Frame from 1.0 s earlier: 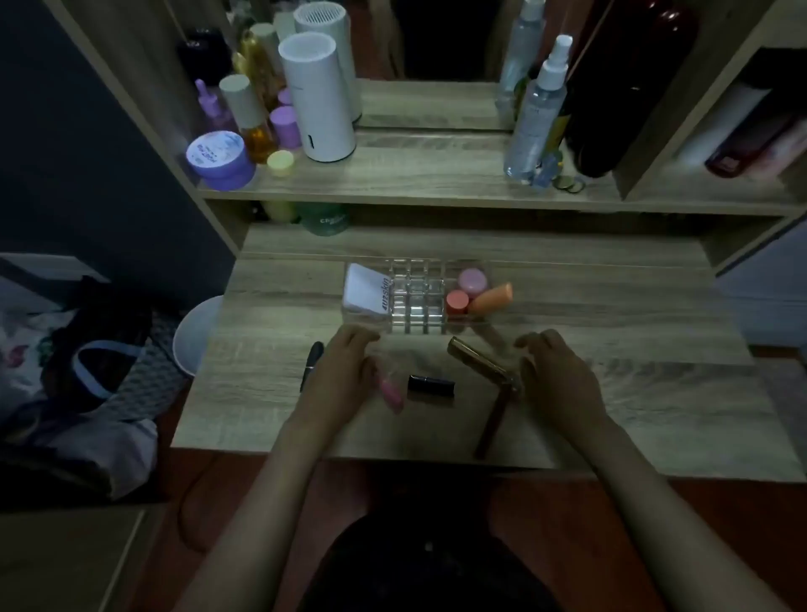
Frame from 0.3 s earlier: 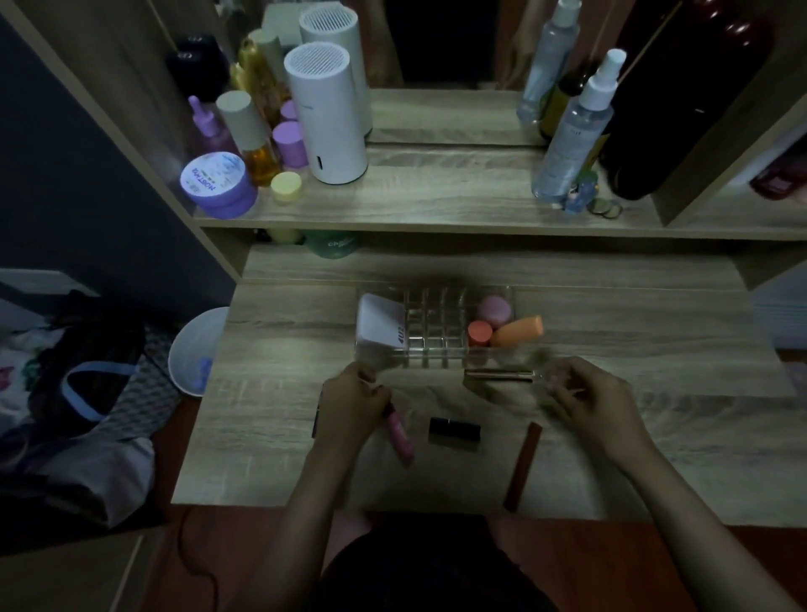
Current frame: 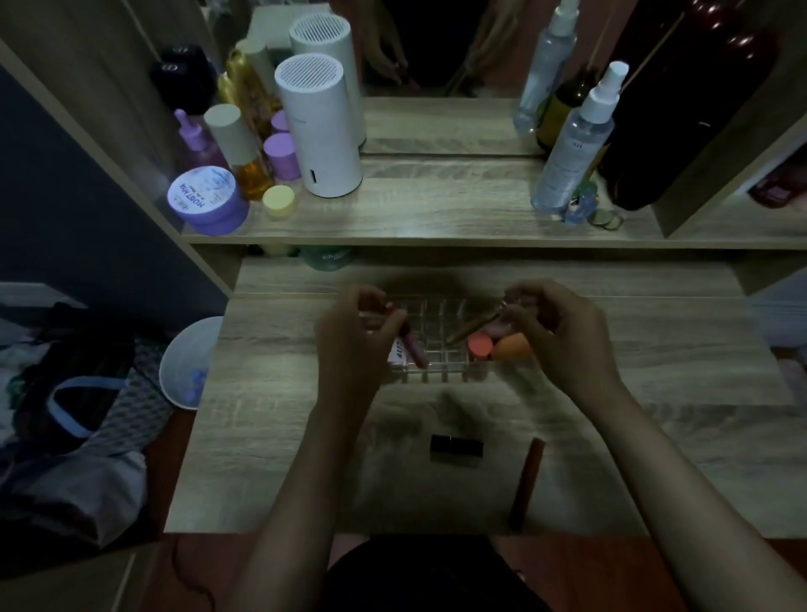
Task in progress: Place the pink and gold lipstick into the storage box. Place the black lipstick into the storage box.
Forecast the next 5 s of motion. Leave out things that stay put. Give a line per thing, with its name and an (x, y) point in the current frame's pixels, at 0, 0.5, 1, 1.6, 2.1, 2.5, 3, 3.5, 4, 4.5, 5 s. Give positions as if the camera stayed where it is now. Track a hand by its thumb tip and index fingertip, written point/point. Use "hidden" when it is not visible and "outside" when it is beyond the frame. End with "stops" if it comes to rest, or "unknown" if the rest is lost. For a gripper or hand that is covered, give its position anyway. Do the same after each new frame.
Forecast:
pink lipstick tube: (407, 338) (409, 297) (410, 301) stops
gold lipstick with clear tip: (479, 323) (442, 302) (436, 303) stops
slim dark red lipstick: (527, 483) (527, 483) (527, 483) (526, 487) (530, 435) (470, 282) (460, 302) (460, 291) stops
rounded black lipstick: hidden hidden hidden hidden hidden (322, 423) (347, 408) (404, 317) (408, 319) stops
square black lipstick: (456, 447) (456, 447) (456, 447) (456, 447) (456, 447) (456, 447) (456, 447) (456, 447) (455, 432) (440, 318) (435, 326)
left hand: (399, 314)/(385, 299) (411, 292)/(408, 273) (415, 299)/(408, 268) (343, 365)/(332, 340) (333, 381)/(321, 352) (329, 418)/(315, 390) (352, 401)/(342, 379) (408, 324)/(402, 302) (410, 327)/(408, 307) (415, 332)/(416, 312) (418, 328)/(417, 314)
right hand: (508, 309)/(505, 290) (445, 291)/(444, 275) (440, 290)/(438, 260) (517, 442)/(535, 406) (515, 388)/(503, 371) (491, 263)/(491, 250) (464, 297)/(467, 285) (470, 363)/(468, 335) (465, 437)/(457, 420) (456, 318)/(445, 306) (440, 321)/(432, 314)

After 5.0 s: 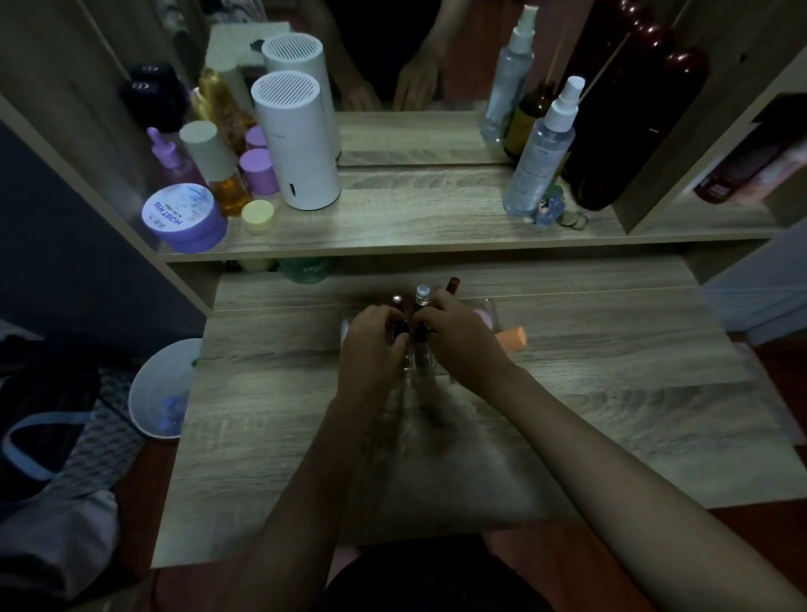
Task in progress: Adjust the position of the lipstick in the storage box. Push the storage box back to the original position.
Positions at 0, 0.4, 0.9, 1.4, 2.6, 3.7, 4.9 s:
slim dark red lipstick: (451, 288) (451, 288) (449, 297) (442, 305) stops
left hand: (405, 334)/(403, 320) (407, 332)/(404, 315) (426, 301)/(425, 274) (423, 294)/(425, 272) (400, 333)/(398, 316) (262, 346)/(325, 351) (404, 339)/(443, 340)
right hand: (427, 326)/(418, 319) (416, 338)/(407, 327) (460, 284)/(462, 261) (447, 299)/(442, 284) (424, 335)/(423, 322) (579, 324)/(520, 332) (680, 329)/(611, 327)

